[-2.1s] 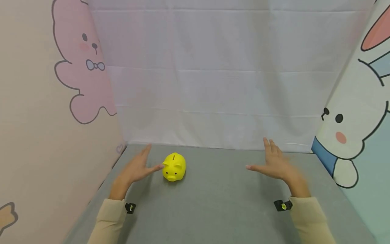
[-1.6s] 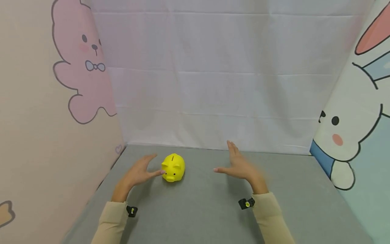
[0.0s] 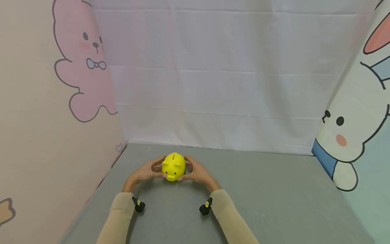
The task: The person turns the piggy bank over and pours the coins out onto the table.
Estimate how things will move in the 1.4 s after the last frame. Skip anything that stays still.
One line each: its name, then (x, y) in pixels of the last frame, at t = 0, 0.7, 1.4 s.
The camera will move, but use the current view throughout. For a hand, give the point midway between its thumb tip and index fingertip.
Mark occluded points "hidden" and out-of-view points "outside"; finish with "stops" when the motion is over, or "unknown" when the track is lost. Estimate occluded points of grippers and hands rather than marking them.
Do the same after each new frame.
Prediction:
yellow piggy bank: (174, 167) (176, 166) (194, 169)
left hand: (166, 165) (169, 164) (186, 167)
right hand: (180, 167) (181, 165) (199, 168)

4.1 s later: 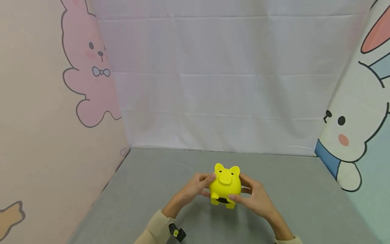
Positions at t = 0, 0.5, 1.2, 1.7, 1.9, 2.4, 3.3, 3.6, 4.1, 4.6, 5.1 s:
yellow piggy bank: (225, 186) (222, 192) (220, 191) (223, 192) (225, 192) (225, 195) (224, 198) (224, 198) (227, 196) (225, 200) (224, 201)
black round piggy bank stopper: (223, 201) (222, 203) (220, 198) (222, 198) (225, 195) (226, 195) (224, 191) (224, 191) (228, 188) (226, 192) (225, 194)
left hand: (218, 177) (219, 181) (216, 182) (218, 183) (216, 177) (220, 180) (220, 182) (219, 182) (218, 187) (221, 197) (222, 198)
right hand: (228, 184) (227, 186) (229, 181) (226, 184) (228, 183) (229, 183) (225, 195) (224, 195) (229, 192) (228, 197) (225, 198)

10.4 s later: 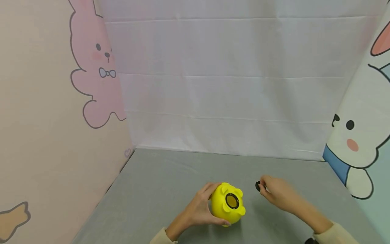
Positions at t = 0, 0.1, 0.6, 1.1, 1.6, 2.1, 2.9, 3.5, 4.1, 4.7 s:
black round piggy bank stopper: (258, 186) (263, 184) (285, 183) (299, 186) (300, 188) stops
right hand: (260, 188) (264, 187) (287, 186) (301, 189) (303, 192) (303, 190) (270, 187) (238, 204) (231, 205) (232, 203)

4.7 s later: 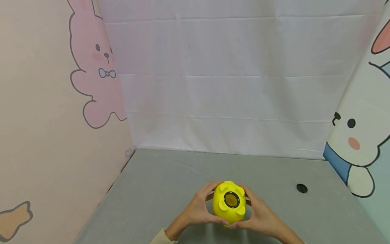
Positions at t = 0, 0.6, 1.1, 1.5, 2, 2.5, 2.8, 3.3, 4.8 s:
yellow piggy bank: (229, 203) (232, 202) (228, 201) (224, 196) (228, 202) (230, 202) (228, 203) (227, 199) (227, 198)
left hand: (225, 201) (223, 193) (220, 194) (217, 190) (220, 193) (218, 191) (222, 196) stops
right hand: (231, 202) (233, 203) (230, 203) (236, 194) (233, 200) (236, 200) (234, 201) (236, 195) (233, 194)

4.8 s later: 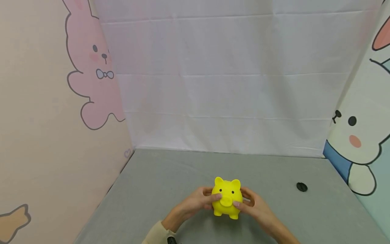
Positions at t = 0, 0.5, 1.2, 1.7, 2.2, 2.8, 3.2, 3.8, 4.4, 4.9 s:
silver coin: hidden hidden hidden hidden hidden hidden (217, 231) outside stops

